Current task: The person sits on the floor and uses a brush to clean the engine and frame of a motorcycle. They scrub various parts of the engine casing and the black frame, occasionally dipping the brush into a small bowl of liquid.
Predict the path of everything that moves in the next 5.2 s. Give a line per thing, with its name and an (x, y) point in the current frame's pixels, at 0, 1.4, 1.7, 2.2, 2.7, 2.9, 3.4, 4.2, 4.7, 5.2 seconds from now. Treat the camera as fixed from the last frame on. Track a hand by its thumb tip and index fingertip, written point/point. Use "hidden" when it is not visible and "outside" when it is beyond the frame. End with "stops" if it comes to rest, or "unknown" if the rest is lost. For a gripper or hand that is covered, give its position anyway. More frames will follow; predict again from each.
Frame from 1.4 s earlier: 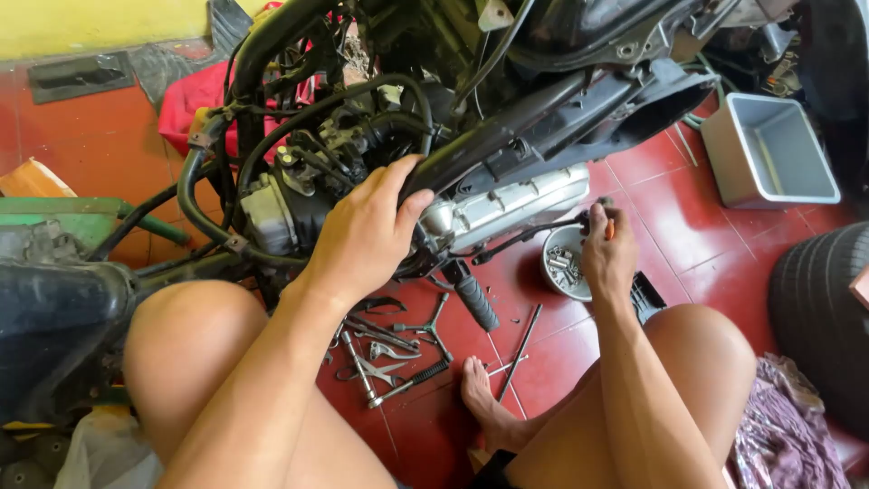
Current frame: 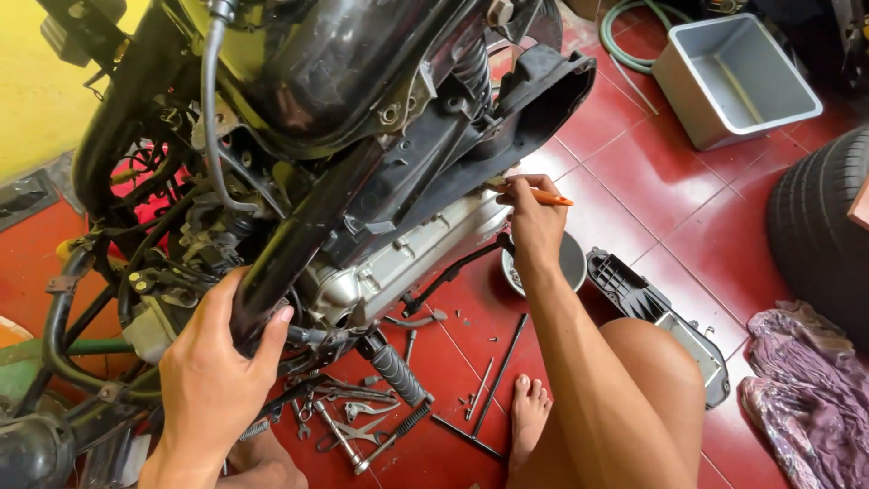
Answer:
orange-handled paintbrush: (531, 193) (532, 189) (534, 195) (544, 203) (527, 205) (528, 199) (562, 207) (548, 214) (548, 215) (539, 242)
left hand: (280, 315)/(244, 272) (283, 322)/(254, 286) stops
right hand: (517, 183)/(509, 183) (515, 184)/(512, 187) (525, 191)/(511, 184) (542, 196)/(525, 192) (514, 201)/(498, 200) (525, 194)/(508, 187) (560, 199)/(555, 192) (539, 204)/(529, 208) (537, 205)/(533, 201) (529, 231)/(518, 237)

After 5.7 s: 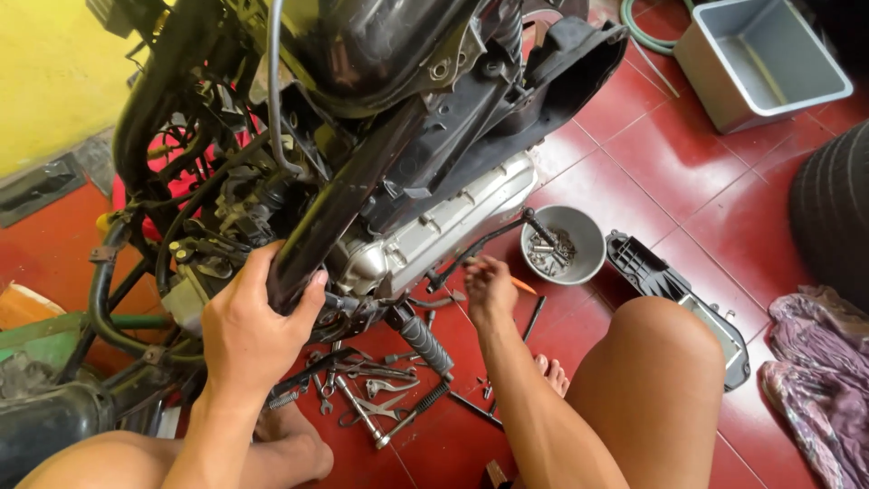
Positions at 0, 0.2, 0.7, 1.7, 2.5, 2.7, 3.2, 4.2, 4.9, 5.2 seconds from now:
orange-handled paintbrush: (500, 277) (460, 282) (464, 274) (451, 300) (561, 259) (425, 295) (456, 255) (462, 258) (435, 266) (436, 267)
left hand: (316, 278)/(287, 253) (324, 270)/(294, 248) (321, 277)/(292, 257) (322, 289)/(289, 264) (316, 297)/(287, 269) (315, 296)/(286, 268) (313, 298)/(283, 268) (314, 299)/(284, 273) (317, 292)/(285, 272) (316, 289)/(284, 273)
right hand: (491, 260)/(485, 260) (447, 274)/(445, 276) (456, 264)/(455, 267) (447, 297)/(435, 301) (556, 243)/(559, 243) (405, 289)/(395, 283) (450, 264)/(447, 260) (455, 260)/(459, 256) (427, 260)/(435, 255) (418, 267)/(419, 267)

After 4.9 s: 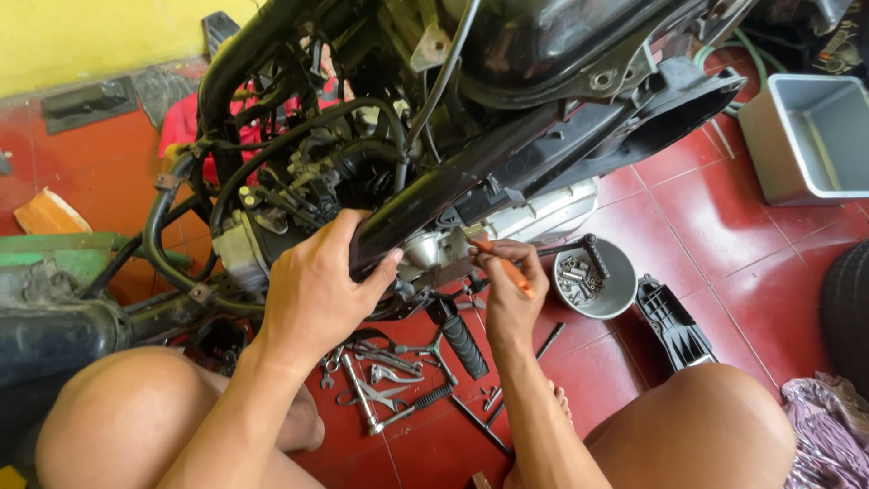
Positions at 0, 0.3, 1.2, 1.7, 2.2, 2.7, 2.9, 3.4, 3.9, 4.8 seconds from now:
orange-handled paintbrush: (498, 262) (504, 263) (503, 258) (524, 252) (506, 258) (586, 201) (558, 218) (586, 192) (550, 195) (557, 268)
left hand: (401, 257)/(370, 230) (402, 254)/(371, 230) (400, 255)/(369, 232) (400, 257)/(371, 231) (405, 258)/(375, 232) (406, 260)/(380, 227) (408, 254)/(382, 225) (395, 248)/(371, 215) (389, 241)/(364, 216) (401, 250)/(373, 213)
right hand: (492, 254)/(501, 252) (485, 259)/(489, 259) (491, 262)/(499, 258) (521, 250)/(525, 249) (486, 257)/(488, 247) (569, 199)/(567, 193) (543, 220)/(546, 211) (575, 194)/(574, 190) (538, 196)/(538, 185) (551, 269)/(555, 259)

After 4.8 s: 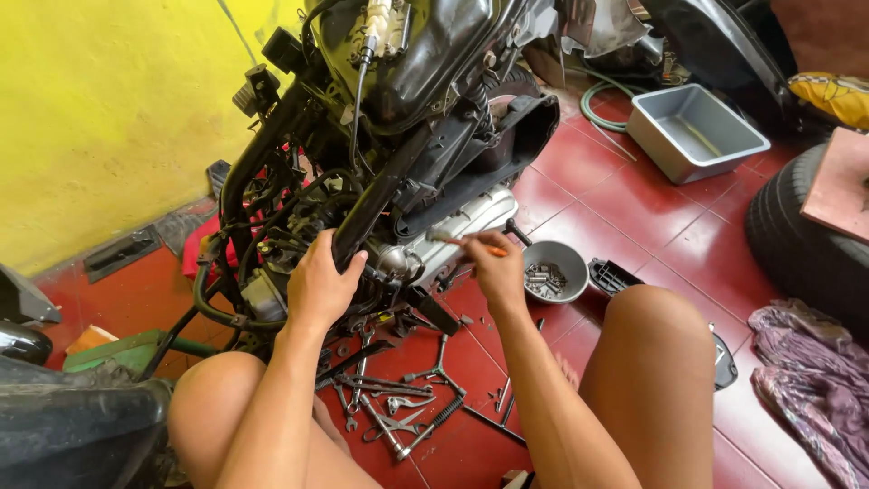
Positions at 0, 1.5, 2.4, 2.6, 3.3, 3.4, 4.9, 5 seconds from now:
orange-handled paintbrush: (467, 243) (436, 225) (483, 202) (487, 203) (444, 230) (447, 227) (466, 220) (467, 223)
right hand: (462, 244)/(465, 239) (428, 230)/(430, 223) (479, 202)/(485, 200) (483, 204)/(488, 200) (441, 232)/(439, 227) (442, 228)/(438, 222) (464, 219)/(458, 215) (471, 221)/(464, 215)

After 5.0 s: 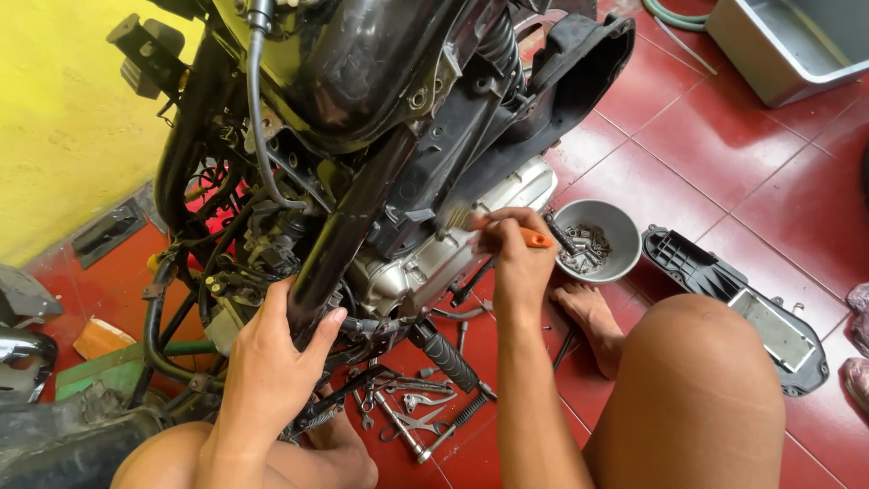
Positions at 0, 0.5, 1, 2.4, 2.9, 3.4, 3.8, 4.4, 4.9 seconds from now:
orange-handled paintbrush: (498, 228) (485, 237) (470, 249) (464, 249) (477, 249) (491, 186) (459, 201) (434, 239) (485, 238)
right hand: (504, 224)/(494, 217) (488, 234)/(479, 226) (478, 238)/(467, 225) (481, 246)/(464, 251) (497, 245)/(480, 242) (490, 178)/(487, 159) (457, 223)/(455, 197) (433, 254)/(422, 229) (481, 246)/(466, 242)

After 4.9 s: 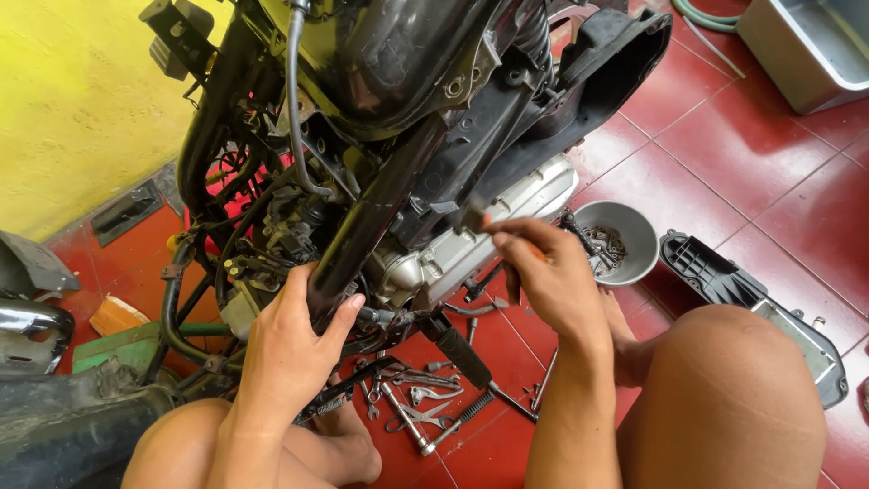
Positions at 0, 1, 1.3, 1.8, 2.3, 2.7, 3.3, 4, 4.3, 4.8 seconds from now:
orange-handled paintbrush: (505, 234) (547, 228) (572, 221) (559, 224) (546, 222) (534, 223) (537, 221) (520, 224) (543, 222) (557, 220)
right hand: (501, 241)/(485, 237) (572, 213)/(551, 220) (581, 212)/(567, 205) (573, 213)/(548, 214) (557, 211)/(535, 212) (544, 217)/(537, 207) (550, 223)/(542, 208) (528, 226)/(523, 209) (558, 224)/(547, 204) (562, 219)/(562, 200)

